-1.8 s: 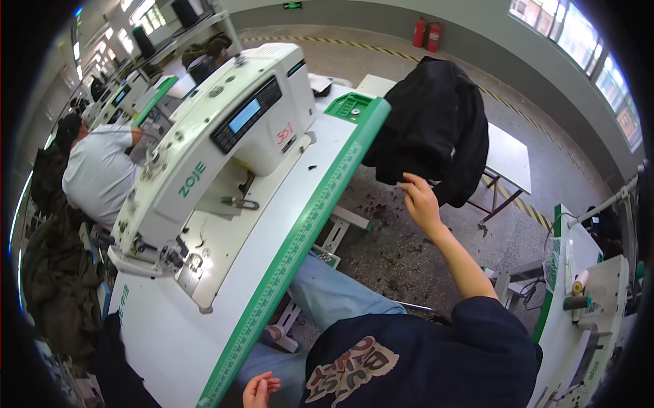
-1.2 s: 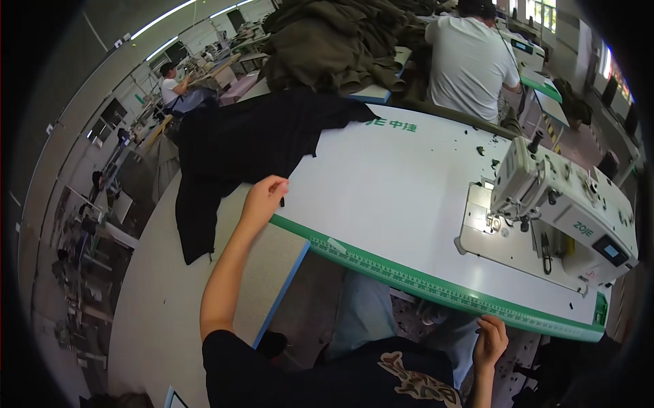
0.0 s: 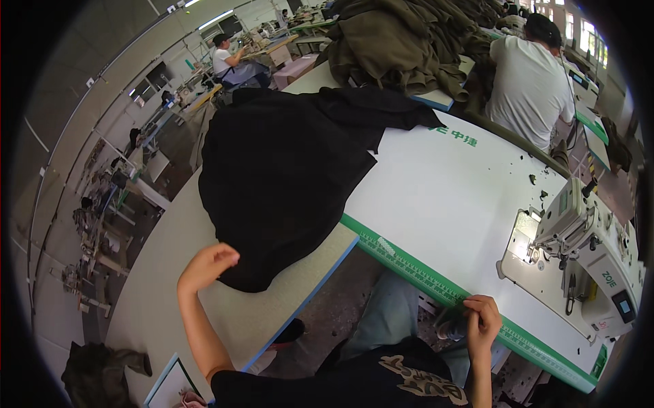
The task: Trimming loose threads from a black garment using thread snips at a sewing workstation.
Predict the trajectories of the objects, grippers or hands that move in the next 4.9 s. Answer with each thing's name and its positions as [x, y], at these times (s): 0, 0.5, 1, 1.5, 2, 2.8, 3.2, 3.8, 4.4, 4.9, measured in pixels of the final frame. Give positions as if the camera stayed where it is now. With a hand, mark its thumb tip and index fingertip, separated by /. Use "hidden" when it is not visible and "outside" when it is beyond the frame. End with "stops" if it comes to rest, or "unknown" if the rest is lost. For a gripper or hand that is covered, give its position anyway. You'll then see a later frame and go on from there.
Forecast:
black garment: [281, 178] [301, 171] [203, 221] [207, 259] [143, 244] [222, 281] [199, 225] [231, 342] [302, 219] [377, 166]
left hand: [239, 257]/[238, 260] [311, 126]/[321, 115] [141, 264]/[143, 273] [181, 228]/[150, 231] [65, 264]/[67, 249] [187, 180]/[177, 185] [97, 169]/[107, 160] [40, 150]/[49, 135] [114, 77]/[124, 68] [326, 4]/outside
right hand: [475, 309]/[470, 305] [471, 308]/[466, 302] [468, 308]/[465, 302] [466, 310]/[464, 302] [467, 283]/[462, 278] [429, 286]/[425, 281] [445, 276]/[442, 268] [380, 263]/[387, 231] [427, 226]/[423, 213] [491, 244]/[489, 234]

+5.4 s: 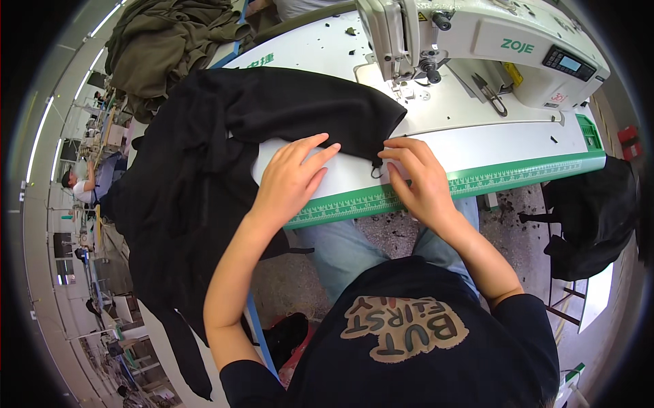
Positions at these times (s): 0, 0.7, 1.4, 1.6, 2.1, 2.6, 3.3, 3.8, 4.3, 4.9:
black garment: [209, 168] [223, 159] [250, 146] [251, 147] [248, 152] [238, 151] stops
metal thread snips: [489, 95] [489, 95] [489, 95] [489, 95] [489, 95] [482, 86] [445, 149] [407, 176] [399, 175] [430, 148]
left hand: [325, 171]/[339, 154] [356, 181]/[348, 170] [381, 201]/[388, 180] [369, 202]/[374, 184] [360, 207]/[365, 192] [346, 197]/[342, 192] [362, 186]/[363, 184] [367, 179]/[369, 182] stops
right hand: [398, 168]/[389, 154] [370, 191]/[369, 186] [402, 166]/[398, 166] [394, 178]/[386, 183] [403, 179]/[394, 184] [479, 105]/[485, 90] [443, 146]/[437, 147] [397, 190]/[403, 173] [391, 193]/[399, 174] [415, 159]/[414, 164]

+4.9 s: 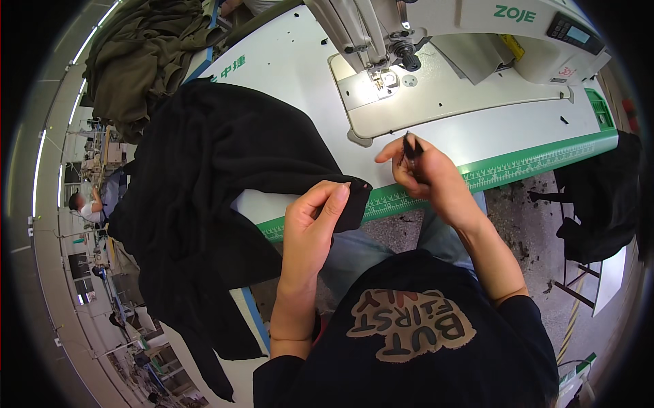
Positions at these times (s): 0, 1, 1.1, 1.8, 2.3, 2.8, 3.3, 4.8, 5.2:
metal thread snips: [414, 156] [402, 190] [408, 189] [375, 208] [377, 197] [390, 186] [400, 165] stops
left hand: [345, 190]/[355, 194] [344, 180]/[347, 181] [343, 180]/[346, 182] [346, 182]/[345, 183] [320, 162]/[324, 165] [342, 173]/[344, 167] [352, 180]/[349, 176] [342, 176]/[348, 174] [353, 181]/[352, 177]
right hand: [399, 169]/[399, 173] [368, 196]/[368, 185] [371, 194]/[372, 182] [388, 207]/[377, 188] [359, 210]/[356, 207] [359, 192]/[374, 177] [371, 188]/[369, 171] [369, 187]/[373, 177] [371, 186]/[378, 178]

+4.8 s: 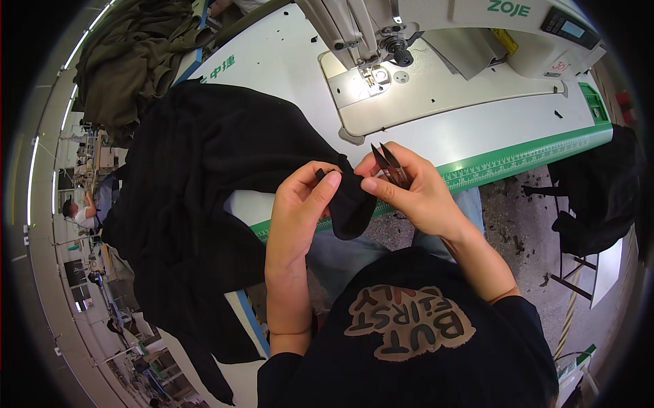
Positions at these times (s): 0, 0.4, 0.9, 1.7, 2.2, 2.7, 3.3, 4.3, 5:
metal thread snips: [390, 167] [389, 168] [382, 187] [387, 162] [418, 143] [426, 191] [387, 174] [387, 183] [388, 166]
left hand: [335, 175]/[341, 173] [346, 180]/[345, 176] [345, 171]/[345, 175] [340, 172]/[340, 174] [315, 175]/[332, 157] [334, 180]/[335, 168] [338, 181]/[337, 172] [327, 174]/[327, 170] [338, 174]/[337, 174]
right hand: [363, 186]/[366, 176] [365, 184]/[371, 176] [364, 188]/[366, 179] [363, 165]/[377, 168] [390, 150]/[398, 163] [380, 178]/[393, 170] [365, 182]/[368, 172] [355, 187]/[359, 176] [358, 183]/[364, 176]

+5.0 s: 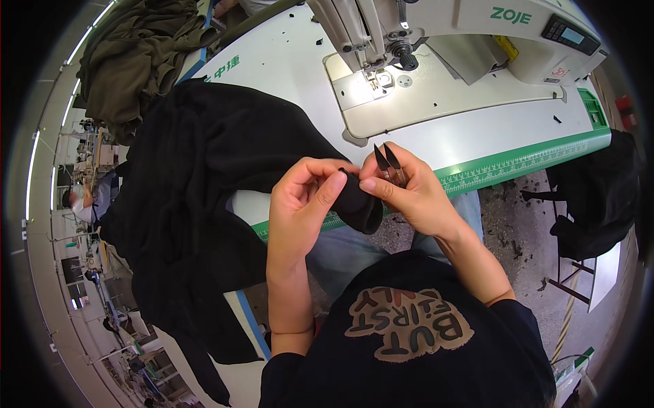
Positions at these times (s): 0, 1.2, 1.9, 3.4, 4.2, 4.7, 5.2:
metal thread snips: [391, 168] [419, 165] [388, 173] [390, 178] [391, 172] [392, 170] [400, 178]
left hand: [342, 175]/[342, 175] [322, 167]/[322, 167] [340, 187]/[334, 184] [348, 183]/[346, 175] [319, 171]/[342, 173] [324, 187]/[333, 176] [350, 201]/[340, 187]
right hand: [362, 185]/[368, 177] [388, 178]/[390, 184] [358, 191]/[359, 185] [364, 194]/[363, 187] [363, 191]/[359, 187] [362, 190]/[359, 186] [373, 192]/[372, 184]

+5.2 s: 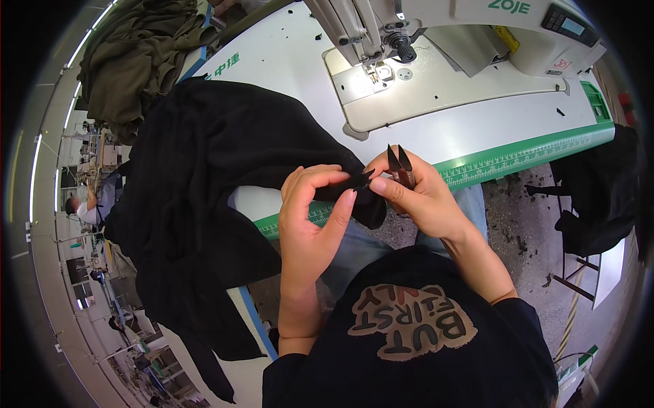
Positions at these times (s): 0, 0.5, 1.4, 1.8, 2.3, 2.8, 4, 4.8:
metal thread snips: [401, 171] [402, 173] [398, 164] [394, 167] [391, 189] [375, 193] [377, 176] [371, 156]
left hand: [350, 195]/[339, 181] [348, 193]/[335, 181] [342, 187]/[338, 170] [345, 189]/[342, 181] [343, 178]/[342, 184] [345, 174]/[342, 183] [303, 160]/[331, 159] [340, 184]/[333, 172]
right hand: [373, 185]/[372, 178] [374, 184]/[374, 177] [365, 186]/[367, 175] [362, 190]/[368, 181] [365, 195]/[365, 174] [374, 204]/[373, 186] [350, 183]/[356, 171] [350, 171]/[360, 173]

